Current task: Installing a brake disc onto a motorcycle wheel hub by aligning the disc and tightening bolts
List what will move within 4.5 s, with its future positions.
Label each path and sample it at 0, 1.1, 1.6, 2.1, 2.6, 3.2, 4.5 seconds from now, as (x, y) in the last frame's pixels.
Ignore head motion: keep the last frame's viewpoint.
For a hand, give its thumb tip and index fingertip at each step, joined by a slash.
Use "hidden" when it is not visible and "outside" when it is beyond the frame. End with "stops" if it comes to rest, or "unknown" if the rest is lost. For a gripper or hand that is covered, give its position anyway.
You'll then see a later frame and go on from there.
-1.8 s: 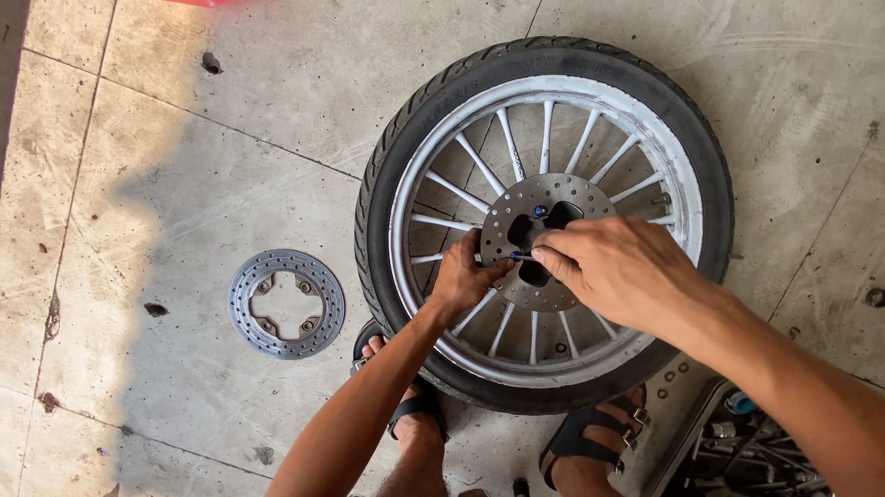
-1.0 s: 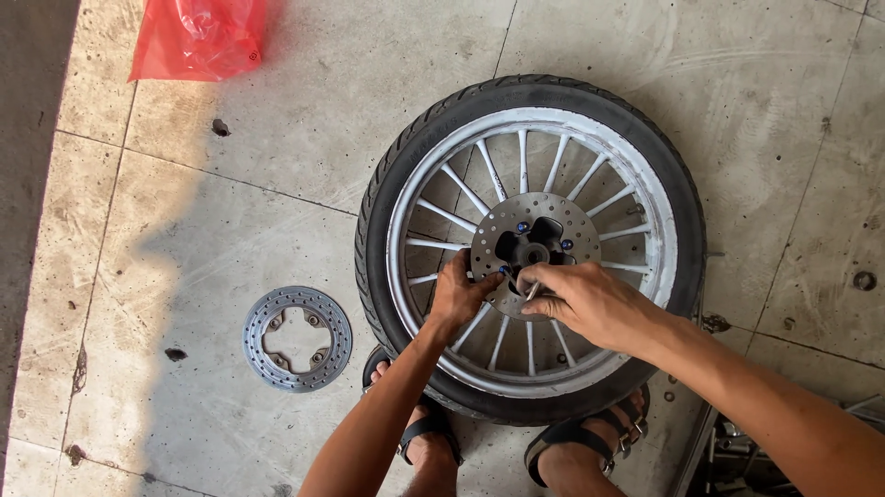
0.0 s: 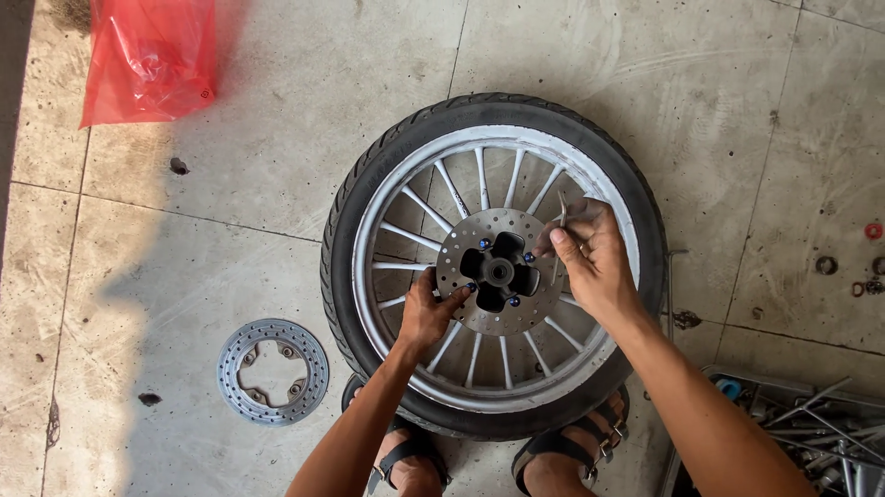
silver L-shaped hex key: (560, 235) (509, 238) (511, 252) (527, 252) (500, 257) (479, 250) hidden
blue bolt: (485, 243) (486, 245) (498, 246) (504, 249) (476, 254) (469, 251) (469, 248)
left hand: (477, 294)/(454, 291) (468, 295)/(439, 283) outside/(477, 486) (559, 365)/(556, 366) (460, 261)/(454, 228) (467, 258)/(468, 242) (469, 257)/(471, 244)
right hand: (560, 230)/(569, 217) (513, 239)/(510, 233) (504, 249)/(502, 245) (509, 250)/(515, 244) (476, 252)/(479, 246) (479, 250)/(471, 229) (472, 227)/(484, 261)

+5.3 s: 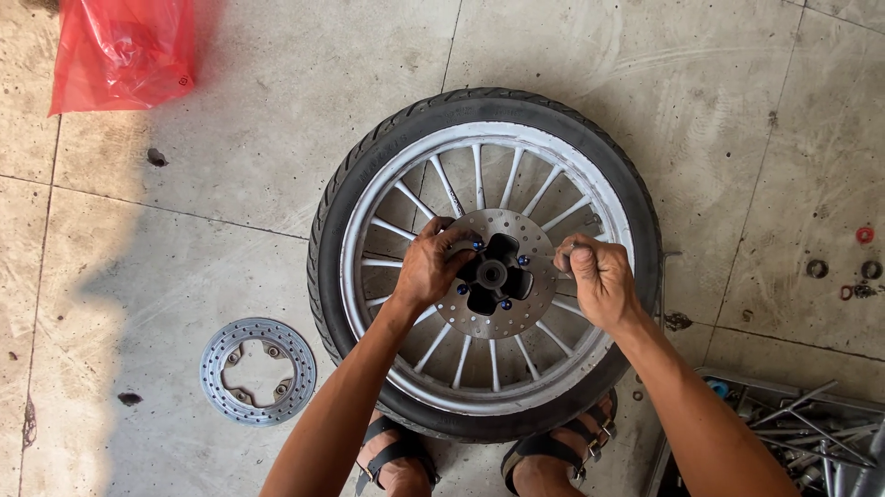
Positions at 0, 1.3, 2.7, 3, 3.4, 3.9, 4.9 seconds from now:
silver L-shaped hex key: (567, 254) (544, 276) (536, 277) (541, 267) (548, 261) (565, 242) (572, 219)
left hand: (474, 253)/(476, 238) (520, 273)/(528, 254) (517, 255)/(522, 215) (520, 257)/(525, 216) (522, 259)/(526, 218) (523, 261)/(527, 220) (446, 251)/(434, 247)
right hand: (578, 242)/(562, 273) (551, 276)/(535, 262) (524, 288)/(529, 280) (524, 269)/(535, 270) (541, 255)/(539, 277) (568, 249)/(564, 246) (542, 261)/(530, 261)

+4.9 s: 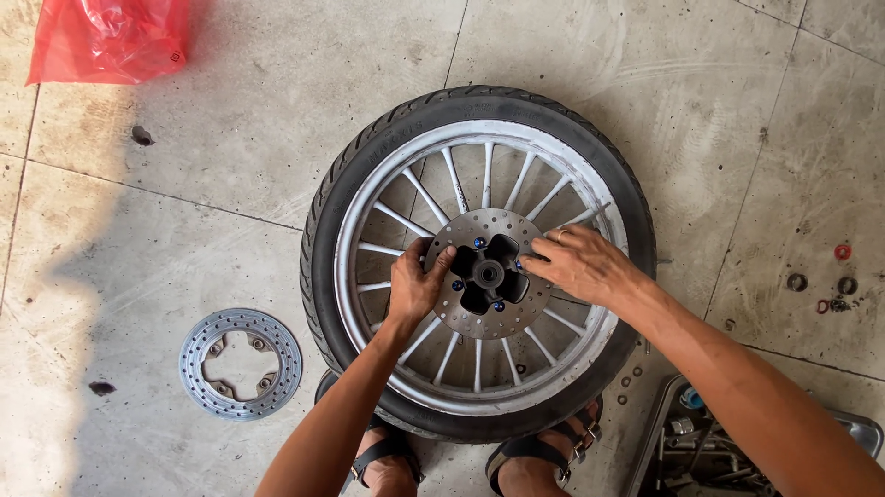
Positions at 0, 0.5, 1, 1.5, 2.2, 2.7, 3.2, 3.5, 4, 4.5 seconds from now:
silver L-shaped hex key: (578, 221) (549, 254) (558, 289) (511, 295) (484, 242) (464, 204) (461, 204) (460, 204) (463, 200) (466, 196)
right hand: (547, 262)/(534, 261) (559, 254)/(567, 248) (587, 324)/(582, 300) (484, 341)/(487, 341) (446, 236)/(451, 237) (469, 189)/(460, 185) (444, 222)/(430, 221) (460, 197)/(446, 189) (437, 228)/(424, 226) (473, 177)/(463, 173)

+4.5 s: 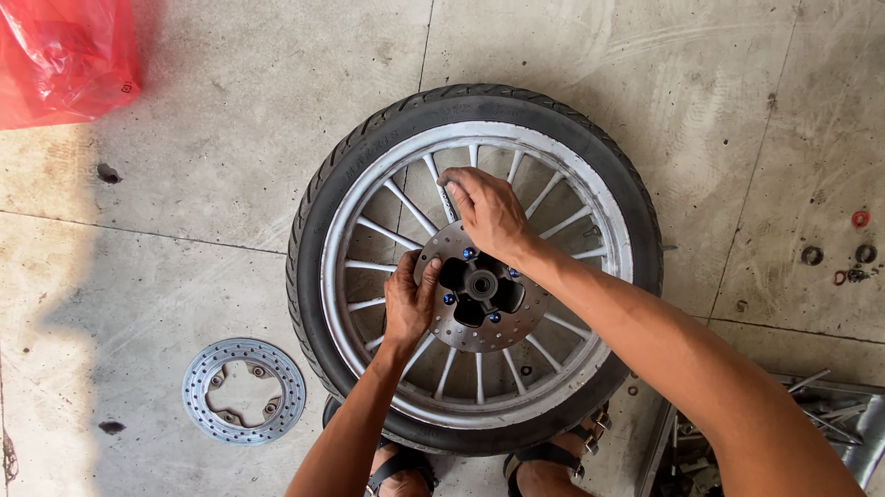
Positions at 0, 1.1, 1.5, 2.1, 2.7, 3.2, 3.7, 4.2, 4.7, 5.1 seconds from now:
silver L-shaped hex key: (449, 203) (528, 325) (541, 308) (535, 278) (528, 246) (530, 203) (526, 216) (508, 313) (495, 324) (491, 286)
left hand: (439, 261)/(433, 258) (437, 261)/(429, 260) (446, 261)/(442, 257) (434, 266)/(443, 262) (443, 272)/(448, 267) (450, 288)/(436, 257) (447, 280)/(432, 255) (444, 281)/(429, 255) (436, 274)/(418, 255) (443, 274)/(425, 253)
right hand: (454, 183)/(443, 179) (485, 404)/(466, 400) (551, 368)/(555, 369) (428, 299)/(436, 297) (515, 191)/(505, 168) (526, 259)/(527, 251) (531, 211)/(535, 217) (516, 317)/(515, 311) (498, 328)/(505, 329) (509, 309)/(507, 306)

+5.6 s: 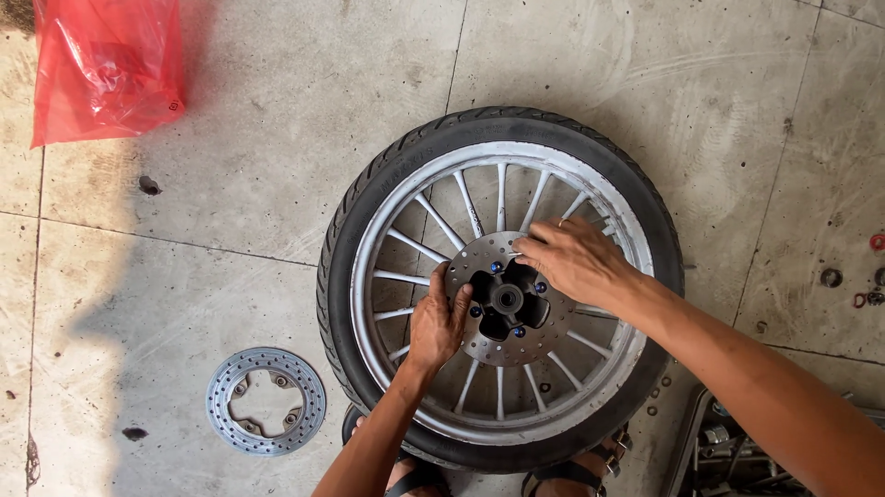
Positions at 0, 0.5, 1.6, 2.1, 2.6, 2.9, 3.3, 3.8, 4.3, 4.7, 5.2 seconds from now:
silver L-shaped hex key: (514, 254) (522, 217) (503, 256) (506, 278) (491, 289) (501, 285) (489, 324) (482, 320) (483, 319) (481, 313) (436, 282)
left hand: (472, 286)/(454, 265) (473, 276)/(458, 257) (469, 257)/(466, 250) (466, 255)/(464, 251) (464, 259)/(459, 254) (465, 260)/(462, 254) (454, 298)/(438, 274) (472, 320)/(468, 310) (469, 320)/(469, 310) (471, 320)/(469, 311) (473, 326)/(434, 294)
right hand: (525, 258)/(525, 252) (516, 260)/(513, 256) (523, 237)/(522, 237) (516, 283)/(523, 297) (500, 297)/(486, 325) (509, 296)/(508, 322) (509, 327)/(497, 327) (506, 323)/(496, 327) (513, 318)/(502, 313) (493, 299)/(493, 292) (467, 245)/(473, 243)

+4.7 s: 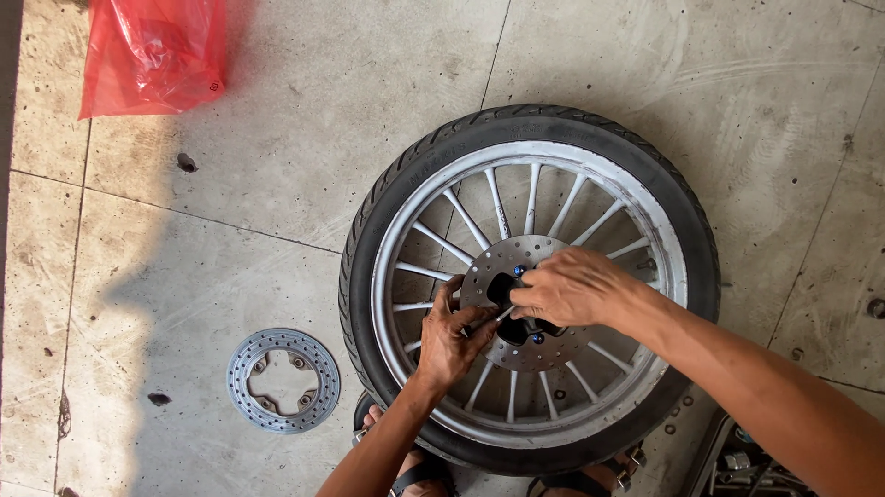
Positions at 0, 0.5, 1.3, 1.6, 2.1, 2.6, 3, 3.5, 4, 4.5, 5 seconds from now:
silver L-shaped hex key: (506, 313) (463, 278) (440, 250) (444, 226) (560, 263) (711, 211) (704, 302) (566, 255) (518, 250) stops
white spoked motorcycle wheel with tire: (530, 290) (530, 290) (530, 290) (530, 290) (530, 290) (525, 288) (514, 286) (497, 285) stops
large drilled steel brake disc: (530, 302) (527, 298) (532, 302) (529, 302) (546, 307) (528, 292) (516, 292) (505, 289) stops
blue bolt: (495, 320) (523, 308) (523, 308) (523, 308) (523, 308) (523, 308) (523, 308) (523, 308) (523, 308) (487, 273) (486, 275)
left hand: (496, 320)/(496, 311) (497, 326)/(460, 291) (425, 260)/(429, 258) (441, 251)/(435, 253) (554, 303)/(541, 309) (480, 324)/(479, 330) (458, 279)/(453, 279) (484, 234)/(480, 225) (492, 240)/(490, 220) (493, 240)/(494, 219) (497, 249)/(492, 216)
right hand: (520, 300)/(520, 293) (497, 243)/(503, 242) (539, 271)/(537, 263) (538, 275)/(534, 266) (555, 265)/(537, 266) (671, 227)/(712, 236) (680, 323)/(715, 334) (580, 272)/(570, 263) (523, 253)/(520, 248) (527, 250)/(524, 244) (533, 260)/(525, 247)

